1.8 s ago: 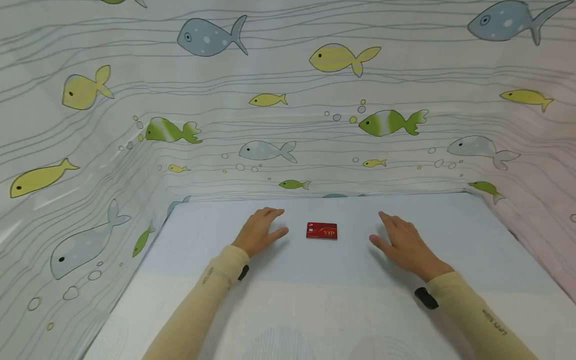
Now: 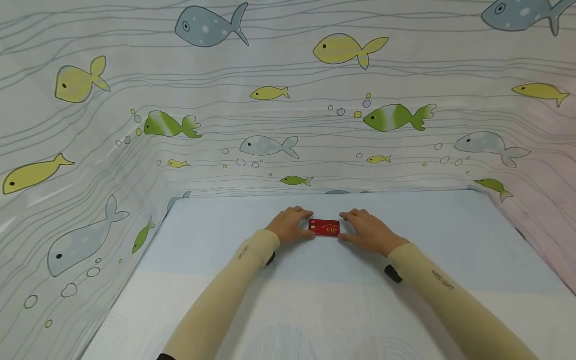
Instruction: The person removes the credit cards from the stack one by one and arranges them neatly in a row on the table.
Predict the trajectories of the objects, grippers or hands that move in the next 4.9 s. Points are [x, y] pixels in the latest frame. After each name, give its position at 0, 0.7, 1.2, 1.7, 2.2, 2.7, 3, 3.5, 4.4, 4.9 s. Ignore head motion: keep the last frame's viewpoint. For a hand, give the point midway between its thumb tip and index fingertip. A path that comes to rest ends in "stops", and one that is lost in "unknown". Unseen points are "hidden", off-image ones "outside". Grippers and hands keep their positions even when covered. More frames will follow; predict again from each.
red VIP card: [324, 227] [324, 227] [325, 227] [324, 228] [324, 228] [324, 226] [322, 225] [318, 228] [304, 235] [297, 236]
left hand: [309, 226] [311, 227] [311, 228] [312, 228] [312, 228] [310, 226] [308, 226] [303, 228] [290, 235] [282, 236]
right hand: [336, 228] [328, 230] [328, 231] [328, 231] [328, 231] [327, 230] [326, 229] [321, 233] [307, 240] [301, 241]

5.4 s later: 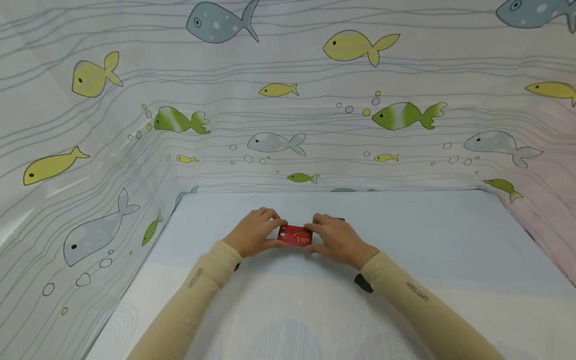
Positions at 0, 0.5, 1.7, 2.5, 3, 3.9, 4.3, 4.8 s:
red VIP card: [295, 236] [282, 240] [254, 246] [243, 249] [242, 253] [242, 260] stops
left hand: [280, 236] [267, 240] [239, 249] [228, 251] [227, 255] [227, 261] stops
right hand: [300, 241] [287, 246] [259, 250] [247, 252] [245, 256] [247, 262] stops

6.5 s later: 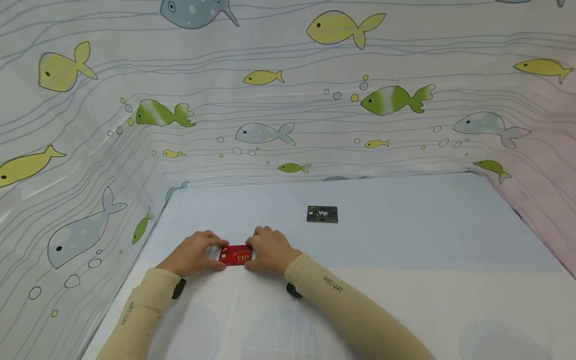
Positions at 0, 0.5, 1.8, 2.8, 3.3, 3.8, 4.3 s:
left hand: [220, 257] [220, 256] [247, 242] [267, 229] [279, 225] [290, 218] [305, 213]
right hand: [241, 256] [243, 252] [266, 237] [305, 222] [318, 220] [331, 222] [337, 219]

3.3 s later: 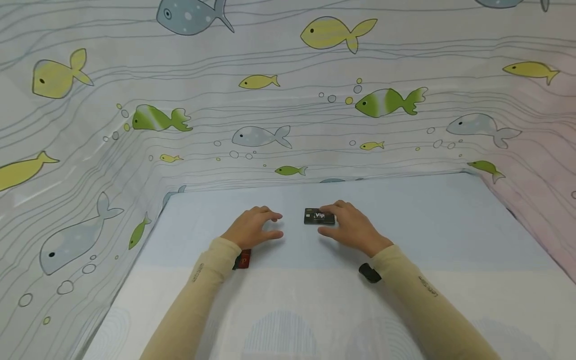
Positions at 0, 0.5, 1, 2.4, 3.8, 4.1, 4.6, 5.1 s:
left hand: [276, 228] [287, 220] [302, 215] stops
right hand: [315, 222] [328, 223] [334, 220] [323, 217] stops

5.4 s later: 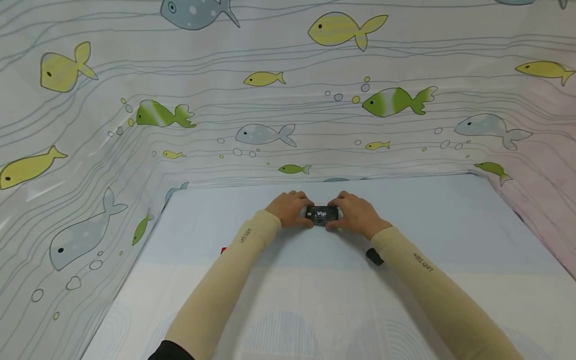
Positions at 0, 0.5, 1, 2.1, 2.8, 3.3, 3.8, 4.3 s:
dark gray VIP card: [322, 214] [320, 216] [318, 217] [306, 224] [296, 227] [286, 233] [279, 238] [276, 244]
left hand: [308, 216] [306, 218] [303, 219] [291, 225] [280, 229] [271, 235] [263, 241] [261, 247]
right hand: [323, 218] [321, 220] [320, 220] [310, 227] [300, 230] [290, 236] [283, 242] [281, 248]

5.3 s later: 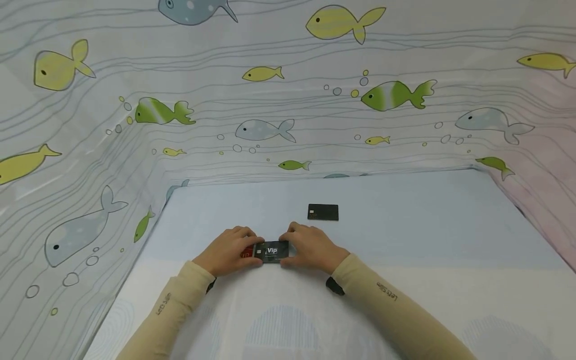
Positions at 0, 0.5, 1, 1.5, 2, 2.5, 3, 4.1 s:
left hand: [257, 253] [257, 254] [258, 253] [257, 254] [257, 253] [257, 254] [260, 248] [282, 230]
right hand: [275, 254] [276, 254] [276, 254] [276, 254] [276, 254] [276, 254] [278, 248] [305, 232]

